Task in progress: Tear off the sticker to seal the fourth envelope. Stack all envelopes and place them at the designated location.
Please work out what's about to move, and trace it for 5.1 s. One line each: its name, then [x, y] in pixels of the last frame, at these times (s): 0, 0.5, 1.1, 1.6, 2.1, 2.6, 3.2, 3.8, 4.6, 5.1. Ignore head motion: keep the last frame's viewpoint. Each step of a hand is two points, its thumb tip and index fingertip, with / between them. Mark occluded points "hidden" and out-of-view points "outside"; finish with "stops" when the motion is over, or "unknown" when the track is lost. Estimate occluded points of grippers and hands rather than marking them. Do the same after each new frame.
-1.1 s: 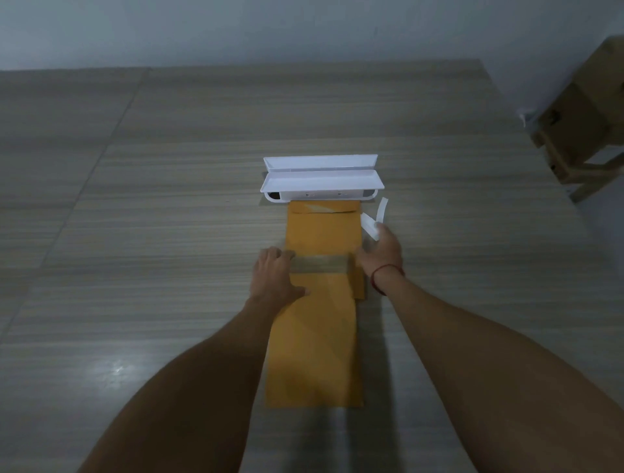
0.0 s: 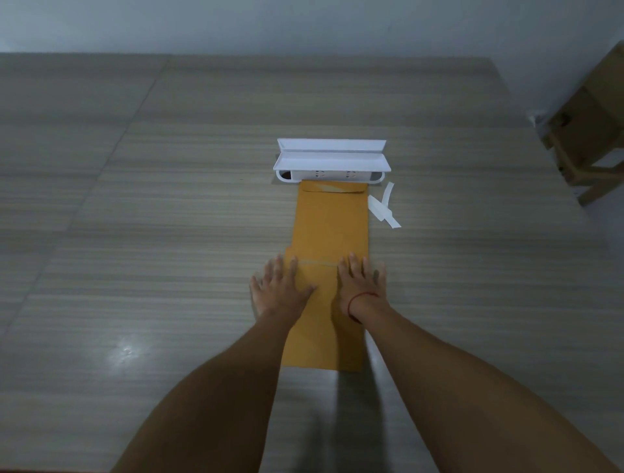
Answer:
yellow-brown envelope: [325, 312] [331, 308] [332, 233] [326, 236] [337, 239] [331, 251] outside hidden hidden hidden
stack of yellow-brown envelopes: [331, 226] [331, 226] hidden hidden [334, 226] [331, 243] outside hidden hidden hidden
left hand: [314, 281]/[290, 254] [324, 280]/[290, 273] [323, 209]/[294, 213] [322, 220]/[286, 220] [326, 234]/[292, 220] [319, 256]/[289, 237] outside unknown
right hand: [347, 290]/[346, 255] [355, 279]/[373, 277] [349, 209]/[363, 202] [338, 218]/[364, 214] [360, 223]/[379, 217] [358, 256]/[373, 249] outside unknown

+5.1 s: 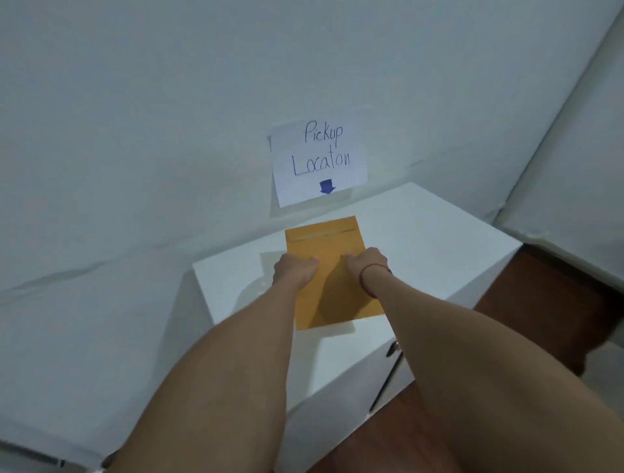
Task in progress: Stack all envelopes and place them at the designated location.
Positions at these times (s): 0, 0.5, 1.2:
yellow-brown envelope: [331, 272] [341, 239] [347, 234]
stack of yellow-brown envelopes: [331, 272] [341, 239] [347, 234]
left hand: [317, 257]/[297, 265] [326, 233]/[311, 239] [331, 226]/[317, 232]
right hand: [347, 252]/[359, 260] [360, 224]/[360, 224] [360, 217]/[363, 218]

